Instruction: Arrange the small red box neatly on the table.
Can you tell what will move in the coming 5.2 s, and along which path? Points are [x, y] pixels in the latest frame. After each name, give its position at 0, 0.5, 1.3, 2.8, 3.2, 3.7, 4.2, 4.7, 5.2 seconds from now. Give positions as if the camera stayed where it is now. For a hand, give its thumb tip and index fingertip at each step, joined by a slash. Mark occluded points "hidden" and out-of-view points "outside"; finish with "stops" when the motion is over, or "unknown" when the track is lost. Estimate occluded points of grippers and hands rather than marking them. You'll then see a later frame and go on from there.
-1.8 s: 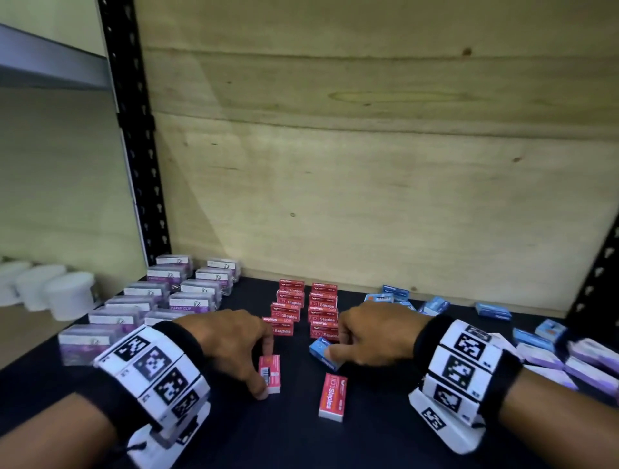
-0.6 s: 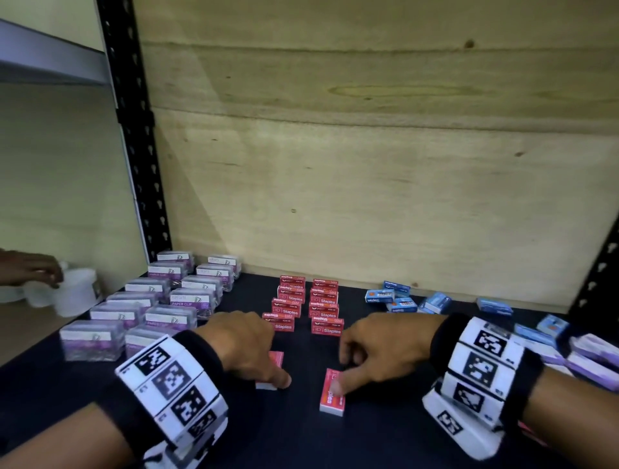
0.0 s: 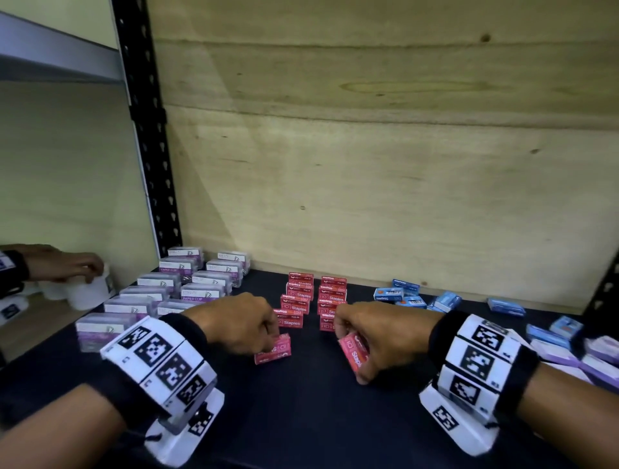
small red staples box: [274, 349] [281, 347] [282, 336] stops
small red staples box: [354, 352] [349, 348] [336, 339] stops
small red staples box: hidden hidden hidden [556, 436] [555, 441] [546, 463] [537, 461] [347, 371] [267, 355]
small red staples box: hidden hidden hidden outside outside [614, 407] [607, 410] [420, 376] [338, 364]
left hand: [273, 338]/[281, 341] [281, 351]/[297, 335] [277, 334]/[274, 322] [571, 448]/[553, 413] [554, 448]/[548, 416] [539, 461]/[557, 443] [534, 468]/[551, 450] [344, 373]/[351, 364] [263, 358]/[265, 345]
right hand: [356, 383]/[339, 338] [351, 357]/[335, 335] [341, 344]/[344, 330] outside outside outside [618, 411]/[611, 406] [439, 380]/[429, 377] [345, 370]/[348, 360]

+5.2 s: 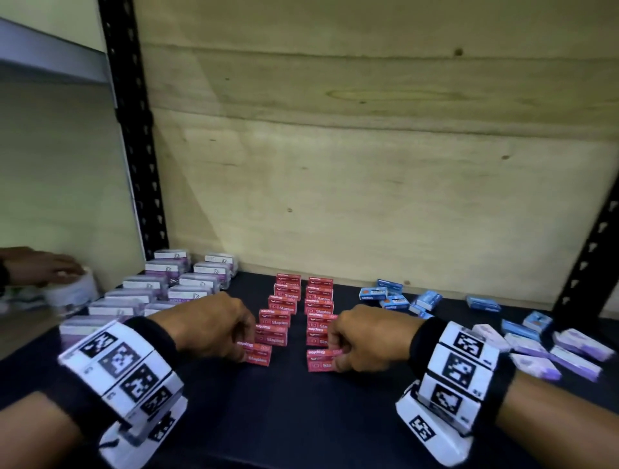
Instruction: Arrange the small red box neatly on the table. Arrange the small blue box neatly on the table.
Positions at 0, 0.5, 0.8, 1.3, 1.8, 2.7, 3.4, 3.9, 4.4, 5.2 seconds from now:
small blue staples box: [373, 293] [373, 293] [373, 293] [373, 293] [375, 292] [377, 291] [372, 291] [373, 283] [390, 277] [390, 277]
small blue staples box: [390, 285] [390, 285] [390, 285] [390, 285] [390, 285] [390, 285] [390, 285] [402, 290] [415, 287] [415, 287]
small blue staples box: [428, 300] [428, 300] [428, 300] [428, 300] [428, 300] [433, 298] [462, 314] [462, 314] [462, 314] [459, 301]
left hand: [250, 355]/[252, 343] [261, 353]/[262, 340] [277, 336]/[277, 303] [364, 301]/[352, 292] [408, 306]/[398, 295] [369, 302]/[362, 290] [362, 293]/[360, 291] [363, 287]/[365, 283] [387, 289]/[383, 279] [391, 302]/[383, 296]
right hand: [331, 365]/[333, 356] [321, 364]/[329, 353] [333, 363]/[341, 347] [442, 303]/[445, 297] [490, 312]/[494, 305] [430, 312]/[417, 296] [410, 288]/[409, 279] [412, 292]/[416, 286] [432, 293]/[437, 291] [460, 315]/[454, 298]

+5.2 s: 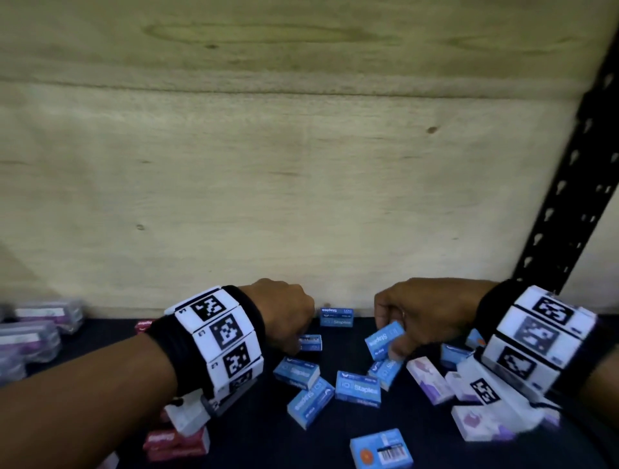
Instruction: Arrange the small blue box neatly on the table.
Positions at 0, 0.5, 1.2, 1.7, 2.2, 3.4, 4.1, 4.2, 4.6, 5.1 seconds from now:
small blue staples box: [309, 342] [289, 339] stops
small blue staples box: [385, 339] [349, 330] [338, 337] [345, 339] stops
small blue staples box: [385, 370] [385, 370] [385, 370] [386, 368] [375, 352] [350, 361] stops
small blue staples box: [297, 372] [297, 372] [297, 372] [302, 374] [283, 372] hidden hidden hidden hidden [281, 407]
small blue staples box: [358, 388] [358, 388] [358, 388] [358, 388] [358, 388] [355, 393] [366, 404] [368, 396] stops
small blue staples box: [310, 402] [310, 402] [310, 402] [310, 402] [310, 402] [319, 401] [303, 425] [294, 422] [286, 410] [282, 399]
left hand: [299, 347]/[290, 336] [285, 330]/[275, 334] [269, 342]/[272, 312] [287, 385]/[312, 360] [270, 373]/[278, 352] [318, 432]/[284, 400] [298, 456]/[327, 409] [294, 457]/[316, 404] [289, 424]/[303, 395] [276, 404]/[284, 388]
right hand: [388, 358]/[380, 331] [351, 344]/[337, 327] [340, 340]/[339, 326] [401, 367]/[369, 353] [383, 356]/[374, 339] [361, 394]/[368, 372] [371, 407]/[359, 373] [371, 399]/[365, 372] [378, 404]/[377, 381] [381, 392]/[373, 376]

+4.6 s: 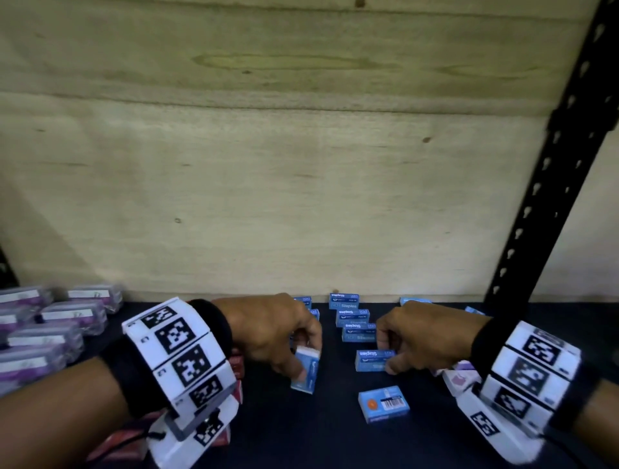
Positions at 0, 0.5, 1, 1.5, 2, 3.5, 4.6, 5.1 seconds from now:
small blue staples box: [383, 403] [383, 403] [383, 403] [383, 403] [383, 403] [378, 398] [321, 420] [331, 414]
small blue staples box: [374, 361] [374, 358] [367, 353] stops
small blue staples box: [306, 369] [301, 362] [304, 359] [320, 357] [317, 359] hidden [324, 363] [324, 363]
small blue staples box: [415, 301] [415, 301] hidden hidden hidden [414, 312] [386, 386] [380, 385]
left hand: [310, 376]/[320, 356] [298, 363]/[304, 352] [301, 359]/[303, 346] [315, 356]/[312, 340] [309, 365]/[308, 338] [373, 417]/[358, 384] [300, 423]/[316, 405] [324, 423]/[322, 395]
right hand: [381, 367]/[380, 348] [383, 357]/[377, 345] [375, 356]/[376, 341] [376, 361]/[378, 345] [374, 367]/[375, 343] [423, 317]/[419, 303] [391, 399]/[391, 377] [382, 390]/[377, 376]

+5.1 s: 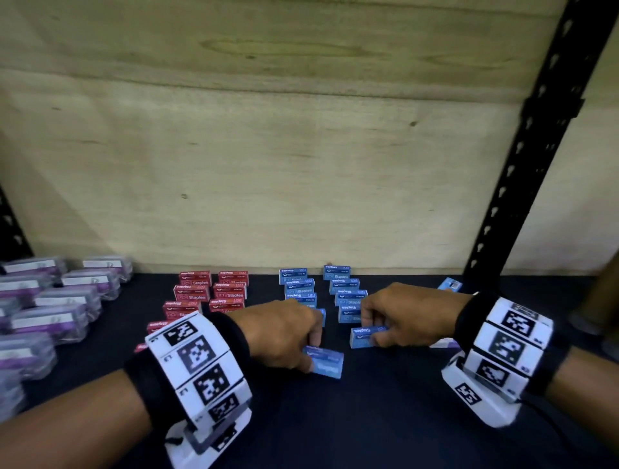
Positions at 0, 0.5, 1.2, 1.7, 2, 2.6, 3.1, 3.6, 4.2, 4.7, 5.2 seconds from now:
small blue staples box: [324, 362] [314, 337] stops
small blue staples box: [367, 337] [355, 333] stops
small blue staples box: [433, 301] [433, 301] [433, 301] [433, 301] [436, 301] [428, 296] [425, 292] [373, 278] [318, 357] [312, 372] [315, 366]
small blue staples box: [450, 285] [450, 285] [450, 285] [450, 285] [452, 286] [444, 275] [448, 275] [440, 266] [389, 337] [376, 364] [373, 364]
left hand: [318, 365]/[317, 345] [307, 340]/[305, 325] [393, 304]/[375, 292] [429, 292]/[412, 285] [435, 296]/[427, 291] [420, 299]/[417, 287] [420, 289]/[416, 280] [369, 276]/[364, 265] [312, 359]/[307, 343] [309, 378]/[300, 365] [307, 370]/[297, 358]
right hand: [368, 341]/[365, 330] [357, 336]/[355, 325] [461, 283]/[454, 276] [463, 297]/[445, 281] [464, 294]/[445, 280] [451, 276]/[449, 279] [451, 273]/[453, 279] [445, 262]/[447, 266] [396, 328]/[390, 330] [383, 357]/[377, 354] [389, 369]/[390, 353]

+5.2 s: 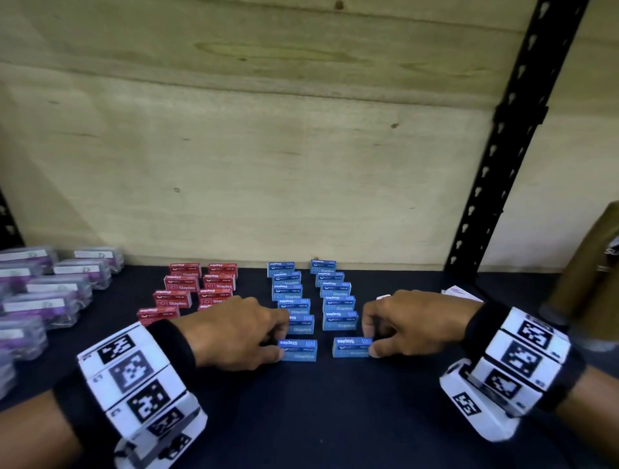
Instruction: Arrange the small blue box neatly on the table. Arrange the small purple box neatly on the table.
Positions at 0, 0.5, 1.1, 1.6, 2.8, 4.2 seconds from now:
small purple and white box: [391, 308] [391, 308] [391, 308] [391, 308] [374, 284] [383, 275]
small purple and white box: [462, 293] [462, 293] [462, 293] [463, 296] [428, 270] [419, 269]
left hand: [289, 352]/[280, 341] [290, 355]/[282, 338] [319, 305]/[306, 289] [381, 294]/[390, 282] [384, 292]/[386, 278] [380, 272]/[371, 264]
right hand: [367, 352]/[369, 338] [360, 354]/[364, 335] [426, 282]/[431, 280] [455, 303]/[464, 292] [432, 269]/[436, 269] [423, 273]/[423, 266]

